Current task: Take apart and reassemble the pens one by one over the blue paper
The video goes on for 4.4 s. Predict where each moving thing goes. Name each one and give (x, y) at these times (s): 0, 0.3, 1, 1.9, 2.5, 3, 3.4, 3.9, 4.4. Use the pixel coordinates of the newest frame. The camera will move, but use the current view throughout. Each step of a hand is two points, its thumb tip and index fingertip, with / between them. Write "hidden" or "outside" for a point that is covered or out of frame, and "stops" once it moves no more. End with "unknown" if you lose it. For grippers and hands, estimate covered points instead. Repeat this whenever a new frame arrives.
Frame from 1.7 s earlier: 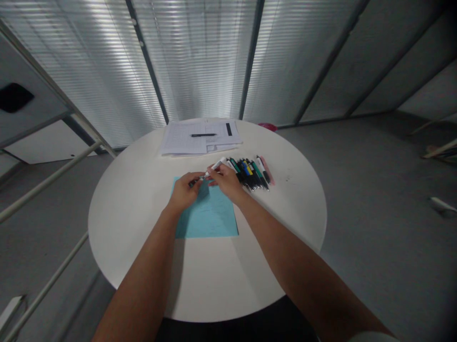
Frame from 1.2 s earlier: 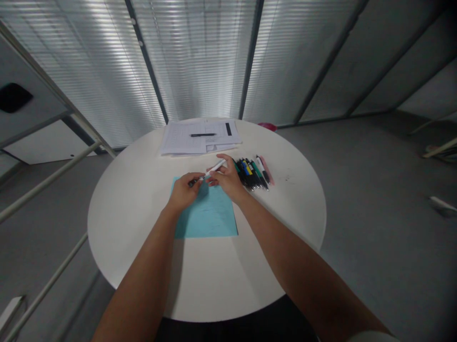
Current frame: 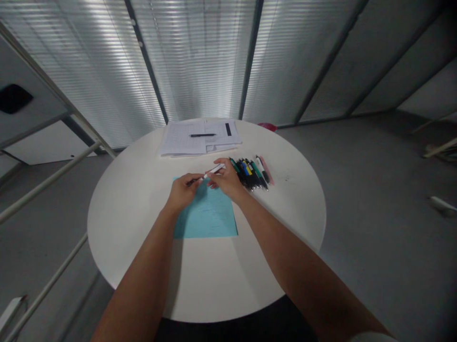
right hand: (207, 173)/(215, 164) (210, 169)/(218, 163) (213, 166)/(215, 166) (214, 169)/(213, 168) (216, 169)/(214, 167) (214, 167)/(215, 164) (219, 169)/(216, 168) (212, 168)/(216, 167) (213, 168)/(216, 166)

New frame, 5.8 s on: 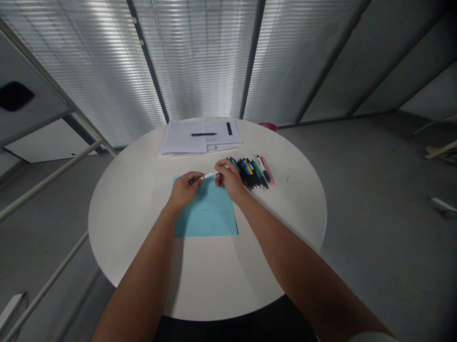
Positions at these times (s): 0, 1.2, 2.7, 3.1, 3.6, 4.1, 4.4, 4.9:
right hand: (215, 166)/(217, 168) (214, 168)/(217, 166) (215, 171)/(213, 171) (212, 171)/(210, 172) (216, 171)/(213, 171) (210, 167)/(212, 170) (207, 168)/(216, 175) (208, 166)/(217, 181)

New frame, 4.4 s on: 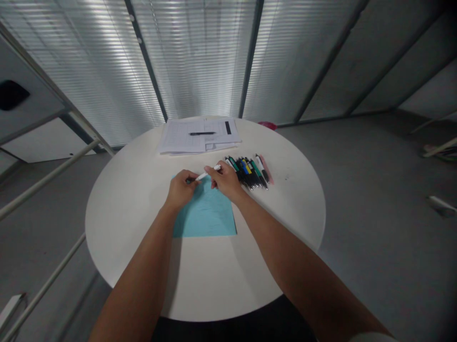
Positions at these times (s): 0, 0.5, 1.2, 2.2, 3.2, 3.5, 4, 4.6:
white pen: (208, 172) (208, 174) (209, 175) (209, 175) (211, 168) (215, 168) (231, 177) (231, 181)
right hand: (205, 167)/(215, 174) (207, 165)/(215, 180) (209, 170)/(208, 170) (209, 170)/(205, 168) (219, 156)/(217, 164) (232, 151)/(226, 161) (235, 156)/(231, 161) (237, 157)/(238, 169)

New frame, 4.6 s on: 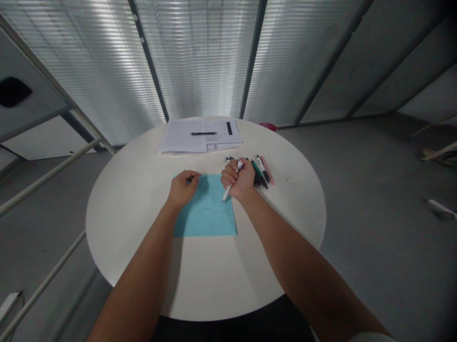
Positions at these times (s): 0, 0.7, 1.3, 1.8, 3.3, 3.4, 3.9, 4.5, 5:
white pen: (232, 181) (233, 179) (230, 161) (222, 176) (229, 177) (229, 176) hidden hidden (257, 175)
left hand: (198, 178)/(200, 176) (198, 178)/(201, 177) (188, 171)/(191, 169) (190, 172)/(193, 170) stops
right hand: (238, 157)/(239, 169) (239, 155)/(239, 167) (224, 157)/(226, 160) (213, 177)/(211, 184) (220, 157)/(220, 152) (221, 157)/(222, 149) (237, 167)/(235, 149) (247, 168)/(246, 157) (218, 176)/(210, 167)

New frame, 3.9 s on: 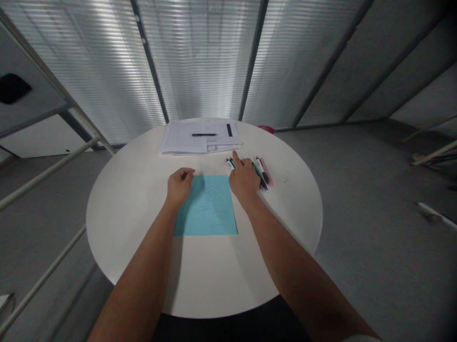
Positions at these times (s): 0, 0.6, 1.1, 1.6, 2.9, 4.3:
left hand: (192, 173)/(195, 171) (191, 173)/(195, 172) (193, 175)/(196, 173) (201, 184)/(194, 172) unknown
right hand: (236, 168)/(235, 151) (246, 169)/(245, 158) (218, 177)/(210, 168) (208, 183)/(209, 170) unknown

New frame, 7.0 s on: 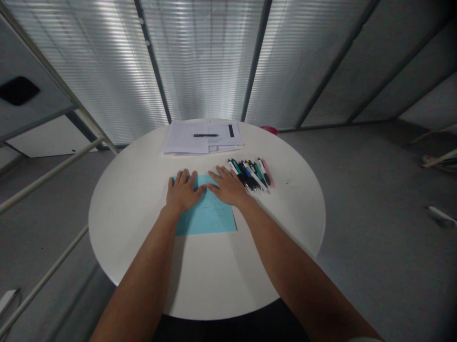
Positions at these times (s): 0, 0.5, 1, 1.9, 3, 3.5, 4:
blue paper: (205, 203) (205, 203) (205, 203) (205, 203) (205, 203) (218, 195) (217, 193)
bunch of assorted pens: (251, 175) (251, 175) (251, 175) (250, 171) (246, 175) (242, 172) (242, 171)

